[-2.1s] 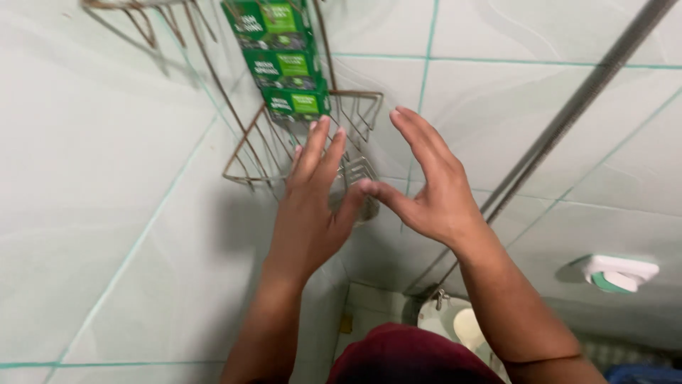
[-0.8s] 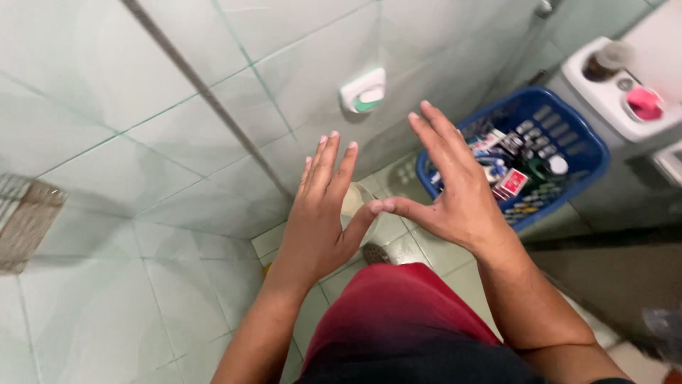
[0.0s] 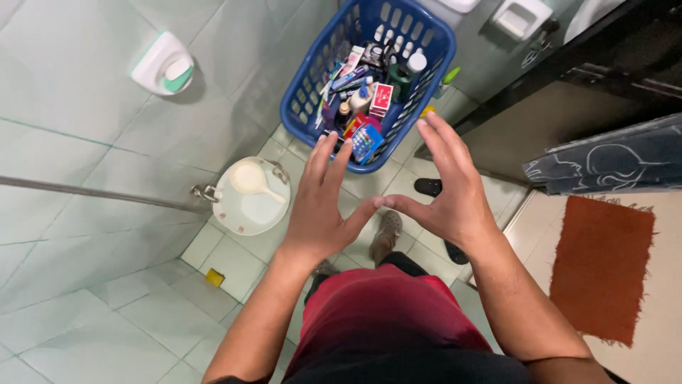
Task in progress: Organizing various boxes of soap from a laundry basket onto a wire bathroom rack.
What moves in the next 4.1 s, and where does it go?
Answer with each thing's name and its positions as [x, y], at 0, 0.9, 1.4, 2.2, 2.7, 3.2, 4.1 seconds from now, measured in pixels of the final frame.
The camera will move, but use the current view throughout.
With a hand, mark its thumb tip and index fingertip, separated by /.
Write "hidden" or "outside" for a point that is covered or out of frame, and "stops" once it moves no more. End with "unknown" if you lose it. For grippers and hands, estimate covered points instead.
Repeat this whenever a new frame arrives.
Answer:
red Beauty Soap box: [382, 98] [382, 98] [382, 98] [387, 86] [382, 33] [282, 63] outside
left hand: [380, 198]/[348, 141] [402, 114]/[379, 84] [386, 107]/[375, 96] [384, 99]/[376, 86] [380, 50]/[356, 32] [287, 87]/[253, 86] outside
right hand: [385, 202]/[422, 120] [405, 118]/[428, 70] [389, 108]/[403, 81] [387, 105]/[396, 79] [386, 49]/[388, 12] [305, 77]/[280, 21] [84, 375]/[4, 368]

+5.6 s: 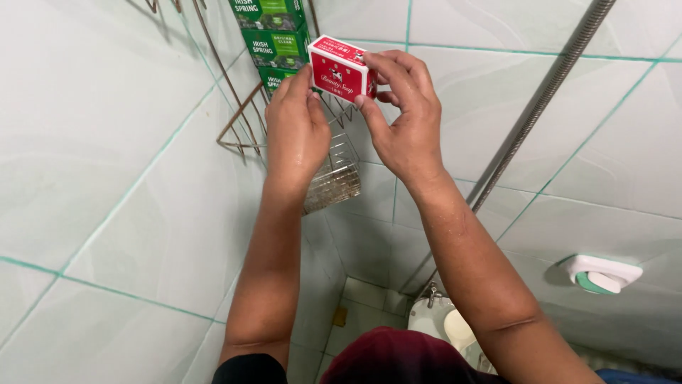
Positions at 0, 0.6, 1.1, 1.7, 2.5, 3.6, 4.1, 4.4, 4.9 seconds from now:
red Beauty Soap box: [340, 70] [331, 75] [331, 74] [331, 75] [337, 87] [340, 89] stops
left hand: [310, 93]/[308, 62] [306, 97]/[312, 83] [308, 95]/[313, 83] [311, 102]/[307, 75] [323, 90]/[315, 83] [331, 106]/[339, 98] [364, 154]/[351, 119] [440, 213]/[405, 164] [604, 341]/[568, 261]
right hand: [360, 97]/[366, 54] [348, 92]/[348, 57] [352, 86]/[353, 56] [349, 88]/[352, 61] [353, 94]/[359, 75] [372, 112]/[366, 94] [369, 158]/[395, 109] [443, 213]/[476, 157] [600, 339]/outside

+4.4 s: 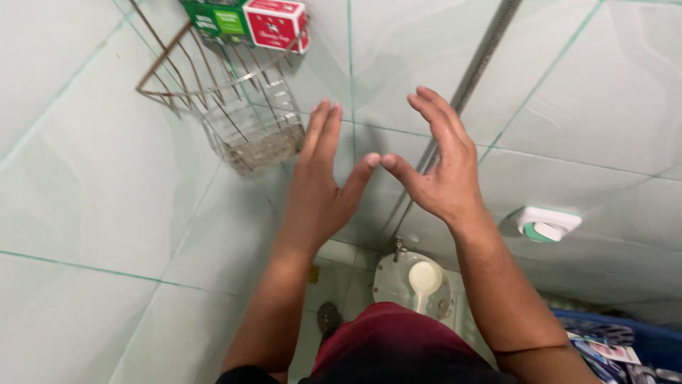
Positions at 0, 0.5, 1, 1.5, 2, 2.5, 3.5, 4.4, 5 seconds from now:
red Beauty Soap box: hidden outside outside outside outside outside outside [497, 307] [385, 206]
left hand: [373, 157]/[339, 107] [520, 275]/[496, 203] outside/[640, 373] outside outside outside outside [480, 325]/[460, 274] [377, 233]/[346, 204]
right hand: [379, 159]/[411, 98] [519, 274]/[595, 220] outside outside outside outside outside [501, 351]/[539, 302] [405, 244]/[432, 221]

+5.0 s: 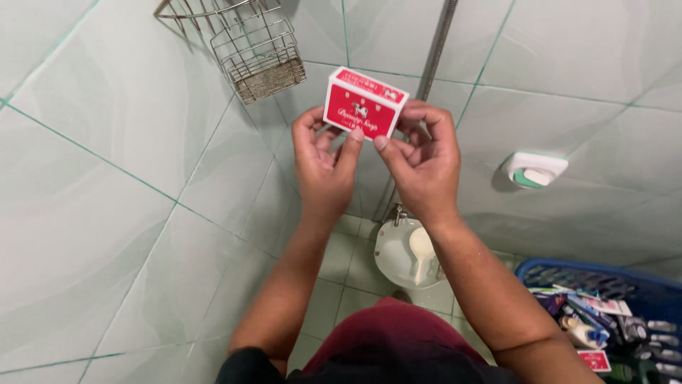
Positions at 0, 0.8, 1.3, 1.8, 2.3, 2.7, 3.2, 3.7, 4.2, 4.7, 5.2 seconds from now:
red Beauty Soap box: [363, 106] outside outside outside outside outside stops
left hand: [356, 133]/[327, 107] outside outside outside outside outside [410, 79]/[387, 40] [490, 149]/[474, 100] [587, 285]/[595, 226] outside outside/[654, 382]
right hand: [381, 139]/[405, 113] outside outside outside outside outside [419, 97]/[461, 31] [479, 161]/[541, 110] [560, 282]/[669, 282] outside outside

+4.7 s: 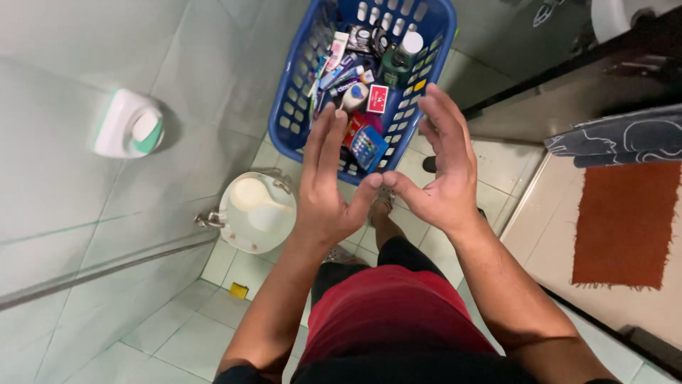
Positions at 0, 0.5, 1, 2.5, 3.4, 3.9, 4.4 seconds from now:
red Beauty Soap box: [377, 99] [377, 99] [377, 99] [330, 7] outside outside outside
left hand: [381, 175]/[340, 114] [390, 105]/[379, 84] [378, 108]/[376, 96] [329, 44]/[314, 13] outside outside outside
right hand: [379, 178]/[427, 99] [394, 108]/[422, 69] [383, 114]/[397, 90] [343, 48]/outside outside outside outside

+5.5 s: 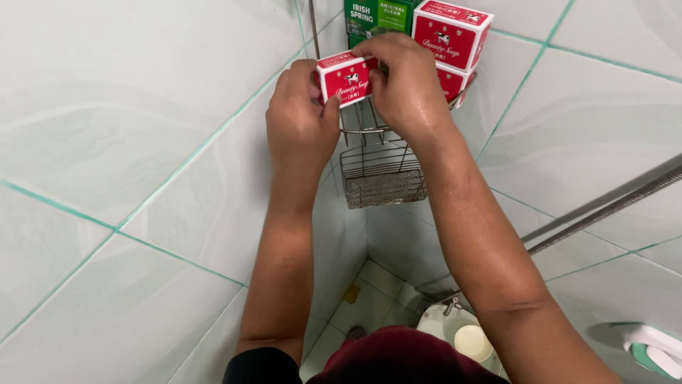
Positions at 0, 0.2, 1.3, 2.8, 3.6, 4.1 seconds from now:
red Beauty Soap box: [451, 35] [451, 35] [451, 35] [436, 57] [333, 47] [337, 44]
left hand: [336, 94]/[318, 65] [335, 102]/[317, 79] [331, 93]/[329, 90] [438, 87]/[389, 29] [327, 81]/[309, 49] [337, 93]/[315, 51]
right hand: [376, 70]/[357, 48] [366, 87]/[355, 65] [352, 110]/[339, 80] [468, 74]/[487, 58] [353, 94]/[358, 31] [351, 99]/[351, 56]

